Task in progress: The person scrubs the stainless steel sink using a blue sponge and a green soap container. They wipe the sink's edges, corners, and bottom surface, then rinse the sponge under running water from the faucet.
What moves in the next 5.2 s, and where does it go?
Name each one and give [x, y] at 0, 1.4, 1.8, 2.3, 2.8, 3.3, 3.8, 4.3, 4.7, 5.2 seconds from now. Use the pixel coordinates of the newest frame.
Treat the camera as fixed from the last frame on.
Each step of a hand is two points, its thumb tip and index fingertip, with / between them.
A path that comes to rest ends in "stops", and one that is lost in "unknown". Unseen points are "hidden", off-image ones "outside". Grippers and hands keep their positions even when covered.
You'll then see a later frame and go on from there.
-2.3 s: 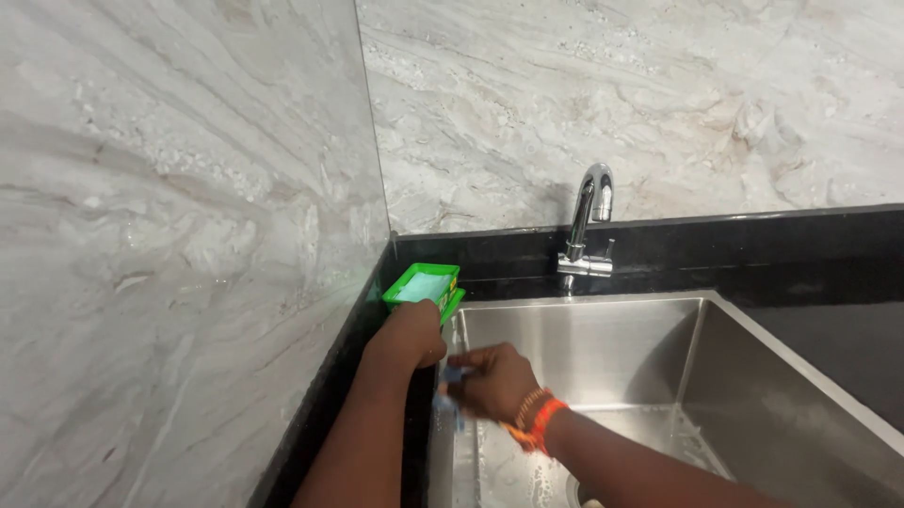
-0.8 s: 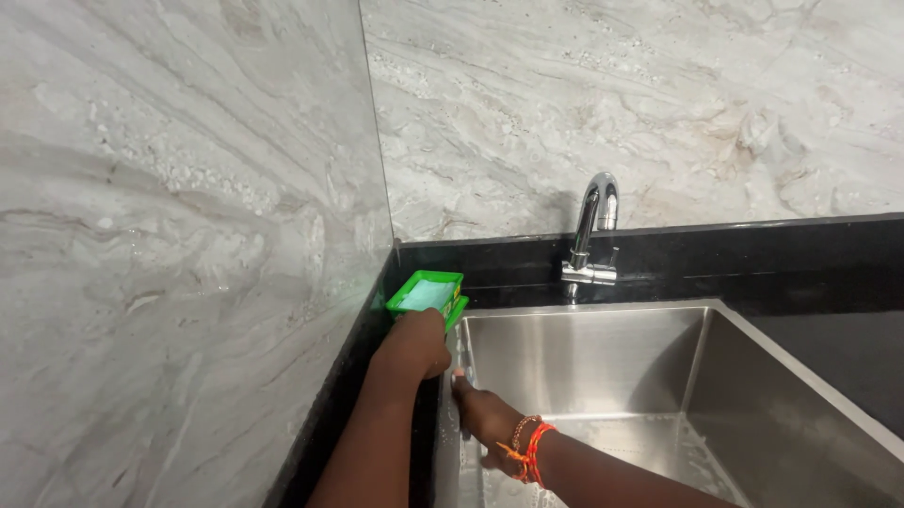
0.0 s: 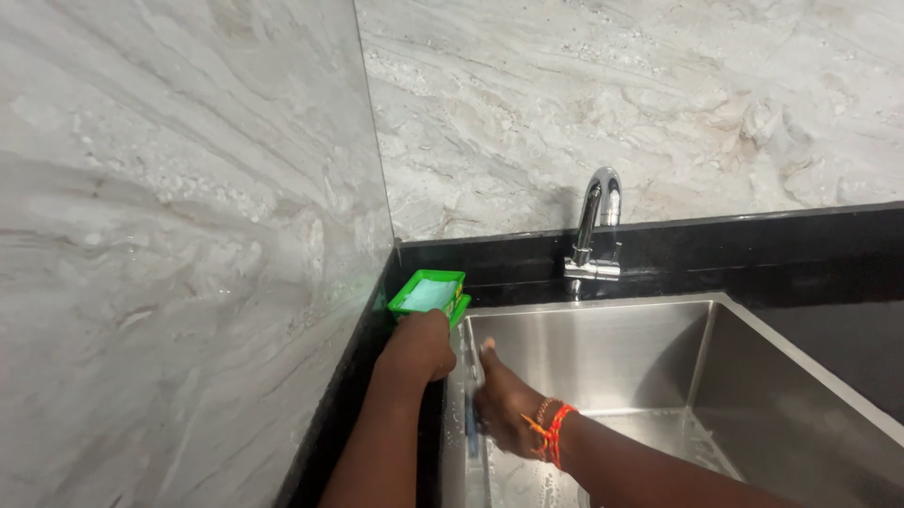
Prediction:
blue sponge: [473, 419] [472, 425] [463, 420] [467, 449] [467, 465] [466, 412] [475, 459] [477, 378] [464, 362] [471, 427]
right hand: [487, 343]/[470, 386] [482, 353]/[443, 386] [469, 387]/[466, 396] [487, 464]/[485, 448] [465, 416]/[476, 425] [478, 364]/[456, 389] [503, 329]/[459, 368] [496, 336]/[457, 356] [488, 342]/[463, 345] [471, 377]/[460, 405]

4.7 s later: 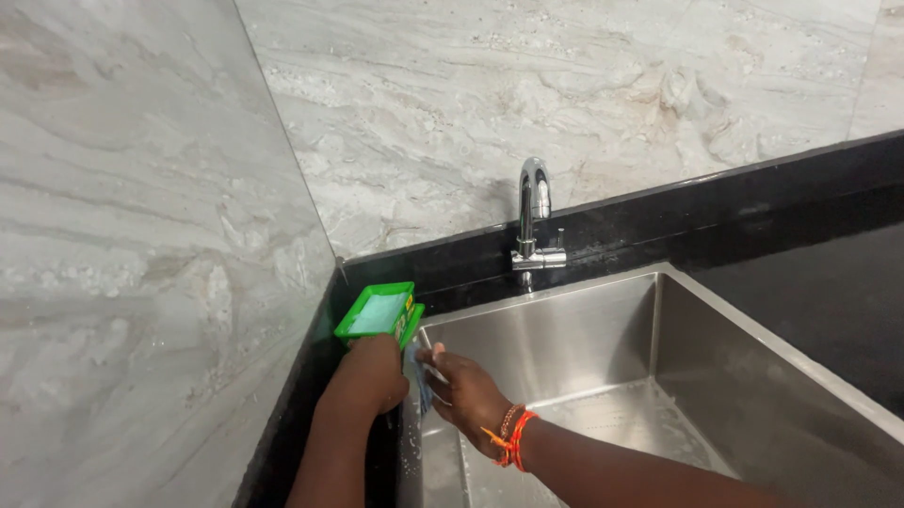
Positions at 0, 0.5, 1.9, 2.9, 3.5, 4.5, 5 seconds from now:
blue sponge: [418, 378] [437, 442] [509, 433] [607, 405] [557, 422] [570, 444] [579, 449]
right hand: [439, 354]/[417, 359] [430, 391]/[423, 421] [507, 474]/[514, 422] [577, 460]/[593, 401] [542, 474]/[548, 414] [582, 470]/[559, 456] [593, 465]/[592, 461]

